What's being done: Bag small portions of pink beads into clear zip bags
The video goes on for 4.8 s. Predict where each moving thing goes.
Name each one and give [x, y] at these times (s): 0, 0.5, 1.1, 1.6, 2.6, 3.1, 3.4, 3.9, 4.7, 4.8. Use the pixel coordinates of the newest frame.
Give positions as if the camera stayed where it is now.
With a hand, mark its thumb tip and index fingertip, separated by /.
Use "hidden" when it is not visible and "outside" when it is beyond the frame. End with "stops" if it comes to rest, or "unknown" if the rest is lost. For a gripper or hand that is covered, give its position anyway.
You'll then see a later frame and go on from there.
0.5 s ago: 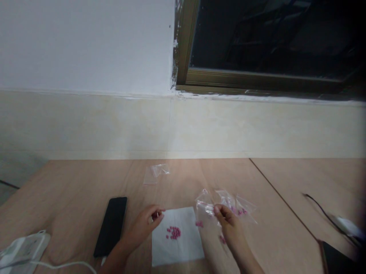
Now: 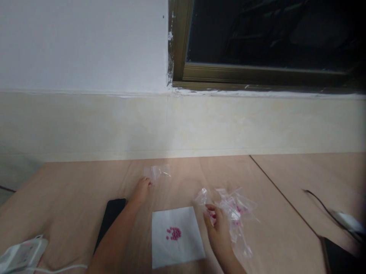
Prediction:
small clear zip bag: [150, 176] [161, 224] [164, 263] [165, 255] [162, 245] [164, 242] [163, 242] [165, 244] [163, 241] [163, 241]
left hand: [151, 186]/[153, 187] [162, 226]/[158, 229] [157, 260]/[156, 260] [161, 265]/[174, 248] [163, 260]/[165, 233] [166, 256]/[166, 230] [165, 255]/[165, 230] [167, 256]/[167, 231] [166, 253]/[167, 230] [167, 253]/[167, 230]
right hand: [208, 213]/[208, 207] [164, 228]/[164, 234] [174, 265]/[173, 273] [174, 260]/[176, 270] [185, 232]/[184, 232] [183, 234]/[182, 230] [185, 236]/[182, 235] [178, 237]/[177, 236] [178, 232]/[176, 233] [173, 236]/[172, 234]

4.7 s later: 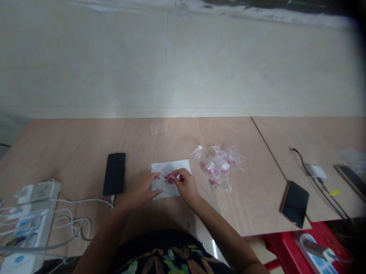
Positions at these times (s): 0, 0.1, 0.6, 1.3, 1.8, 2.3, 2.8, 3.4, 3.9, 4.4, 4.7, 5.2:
left hand: [162, 191]/[162, 176] [162, 190]/[162, 176] [160, 190]/[159, 175] [160, 188]/[160, 174] [159, 186]/[158, 169] [157, 185]/[156, 168] [159, 187]/[158, 169] [161, 187]/[160, 171] [159, 187]/[158, 171] stops
right hand: [172, 177]/[170, 177] [167, 179]/[166, 178] [171, 174]/[169, 174] [170, 174]/[168, 175] [178, 179]/[176, 178] [175, 186]/[175, 182] [174, 184]/[174, 183] [168, 180]/[167, 180] [173, 174]/[168, 173] [170, 174]/[169, 174] stops

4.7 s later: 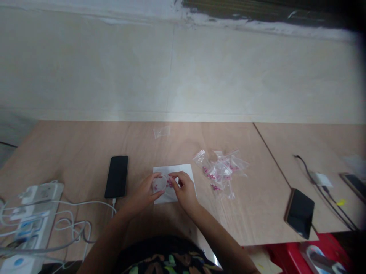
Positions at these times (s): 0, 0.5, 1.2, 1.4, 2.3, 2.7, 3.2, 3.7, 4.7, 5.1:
small clear zip bag: [160, 184] [158, 184] [159, 183] [160, 182] [165, 185] [166, 191] [169, 193] [212, 168] stops
small clear zip bag: [162, 132] [162, 132] [162, 132] [162, 132] [162, 132] [162, 132] [162, 132] [162, 132] [158, 129] [157, 139]
left hand: [163, 191]/[161, 175] [161, 191]/[160, 175] [163, 190]/[161, 175] [164, 187]/[161, 174] [164, 184]/[164, 188] [167, 186]/[168, 190] [163, 186]/[163, 192] [154, 179]/[154, 186] [152, 143]/[159, 135] [157, 144]/[159, 145]
right hand: [170, 179]/[167, 176] [171, 180]/[169, 180] [169, 179]/[168, 180] [166, 183]/[166, 176] [171, 186]/[170, 184] [172, 186]/[173, 186] [177, 185]/[179, 187] [222, 161]/[220, 164] [192, 180]/[191, 175] [193, 174]/[192, 172]

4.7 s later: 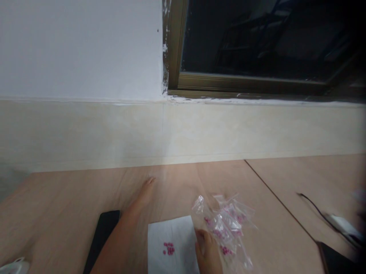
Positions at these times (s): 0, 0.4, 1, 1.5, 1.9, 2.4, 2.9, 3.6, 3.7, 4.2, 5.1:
small clear zip bag: [157, 177] [155, 188] [162, 269] outside [162, 271] [161, 272] [154, 264] [154, 259] [155, 259] [156, 261] [156, 257]
left hand: [151, 191]/[158, 181] [156, 193]/[158, 194] [165, 262]/[171, 261] outside outside/[162, 270] outside/[168, 249] outside/[158, 248] outside/[157, 246] stops
right hand: [198, 241]/[197, 233] [198, 233]/[197, 229] [165, 265]/[165, 272] outside outside [176, 257]/[176, 270] [181, 252]/[178, 251] [178, 257]/[174, 252] [177, 256]/[173, 253] [176, 245]/[173, 240] [176, 248]/[173, 243]

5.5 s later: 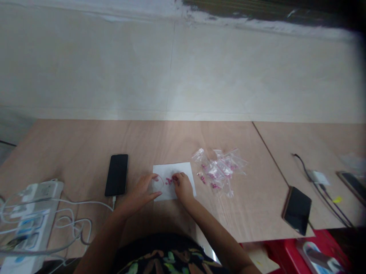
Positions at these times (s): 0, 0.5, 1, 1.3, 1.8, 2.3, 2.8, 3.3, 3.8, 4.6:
small clear zip bag: [158, 183] [159, 184] [158, 183] [158, 183] [159, 183] [158, 181] [158, 181] [152, 176] [152, 175] [159, 184]
left hand: [160, 193]/[158, 178] [161, 194]/[160, 178] [160, 193]/[159, 177] [161, 193]/[159, 177] [162, 191]/[160, 175] [159, 192]/[158, 175] [159, 191]/[158, 175] [153, 181]/[152, 172] [153, 180]/[155, 171] [160, 191]/[159, 178]
right hand: [176, 180]/[172, 179] [171, 179]/[168, 176] [173, 180]/[170, 181] [174, 177]/[173, 178] [169, 180]/[167, 180] [172, 183]/[170, 183] [174, 182]/[171, 183] [172, 184]/[170, 184] [173, 179]/[171, 176] [166, 182]/[165, 179]

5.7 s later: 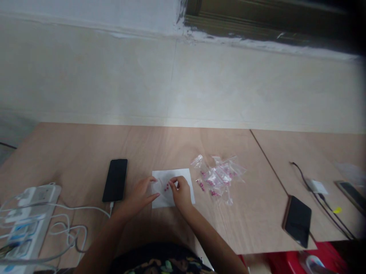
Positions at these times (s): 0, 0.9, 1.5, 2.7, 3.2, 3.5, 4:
small clear zip bag: [157, 187] [157, 187] [157, 187] [160, 188] [165, 190] stops
small heap of pink beads: [167, 188] hidden hidden hidden [168, 196] [167, 193] [167, 190]
left hand: [158, 194]/[157, 182] [160, 195]/[159, 182] [159, 195]/[158, 182] [157, 190]/[163, 181] [156, 184]/[158, 185] [157, 186]/[160, 187] [164, 187]/[164, 191]

